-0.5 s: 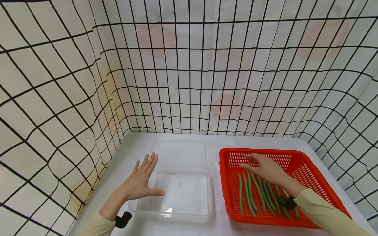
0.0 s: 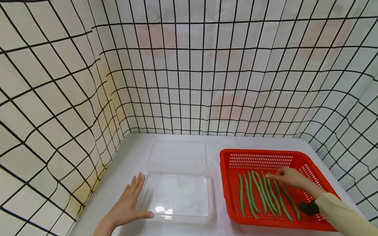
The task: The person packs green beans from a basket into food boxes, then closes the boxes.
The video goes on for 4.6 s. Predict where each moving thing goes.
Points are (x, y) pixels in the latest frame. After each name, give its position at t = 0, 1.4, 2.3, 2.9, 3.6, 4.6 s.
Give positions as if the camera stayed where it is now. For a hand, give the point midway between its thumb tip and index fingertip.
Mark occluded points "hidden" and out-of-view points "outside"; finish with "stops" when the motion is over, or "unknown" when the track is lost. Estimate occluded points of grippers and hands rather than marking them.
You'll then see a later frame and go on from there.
green bean: (292, 201) (276, 187) (183, 177) (159, 188) (153, 191) (153, 191)
right hand: (276, 180) (279, 185) (185, 177) (161, 188) (172, 179) (267, 173)

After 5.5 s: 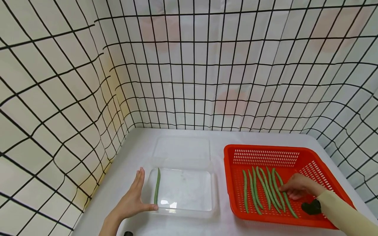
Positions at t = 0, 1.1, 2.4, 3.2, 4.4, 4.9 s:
green bean: (285, 194) (259, 170) (177, 180) (166, 185) (161, 188) (161, 188)
right hand: (285, 190) (261, 164) (178, 174) (169, 182) (229, 158) (267, 169)

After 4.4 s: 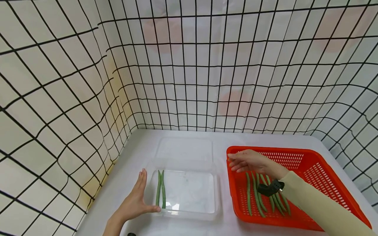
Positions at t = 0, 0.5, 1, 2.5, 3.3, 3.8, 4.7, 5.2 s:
green bean: (284, 198) (284, 198) (280, 191) (279, 189) (254, 174) (216, 170) (172, 187) (173, 189)
right hand: (231, 159) (270, 171) (281, 184) (279, 181) (253, 165) (216, 162) (173, 180) (175, 182)

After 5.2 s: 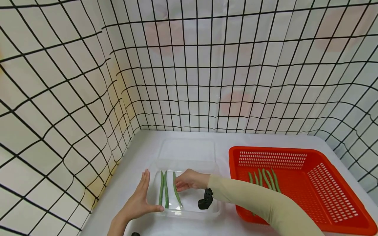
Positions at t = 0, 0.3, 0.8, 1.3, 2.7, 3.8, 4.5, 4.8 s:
green bean: (276, 183) (276, 183) (276, 183) (276, 183) (277, 187) (260, 172) (223, 165) (203, 171)
right hand: (177, 182) (178, 181) (208, 162) (257, 162) (278, 182) (261, 164) (223, 159) (203, 163)

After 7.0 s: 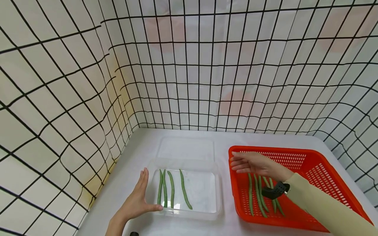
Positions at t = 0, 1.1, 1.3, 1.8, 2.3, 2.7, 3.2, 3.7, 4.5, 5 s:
green bean: (275, 194) (275, 194) (275, 194) (277, 191) (275, 191) (272, 182) (257, 173) (229, 169) (191, 180) (187, 187)
right hand: (234, 158) (278, 182) (279, 184) (274, 181) (271, 183) (269, 174) (256, 161) (227, 157) (191, 169) (191, 173)

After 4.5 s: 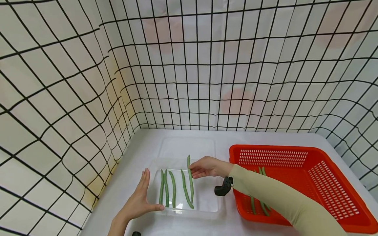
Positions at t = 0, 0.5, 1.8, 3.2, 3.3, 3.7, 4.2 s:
green bean: (191, 179) (188, 186) (179, 188) stops
green bean: (264, 172) (264, 172) (264, 172) (269, 186) (268, 184) (263, 178) (238, 169)
right hand: (191, 168) (192, 173) (251, 159) (271, 183) (270, 181) (266, 173) (241, 164)

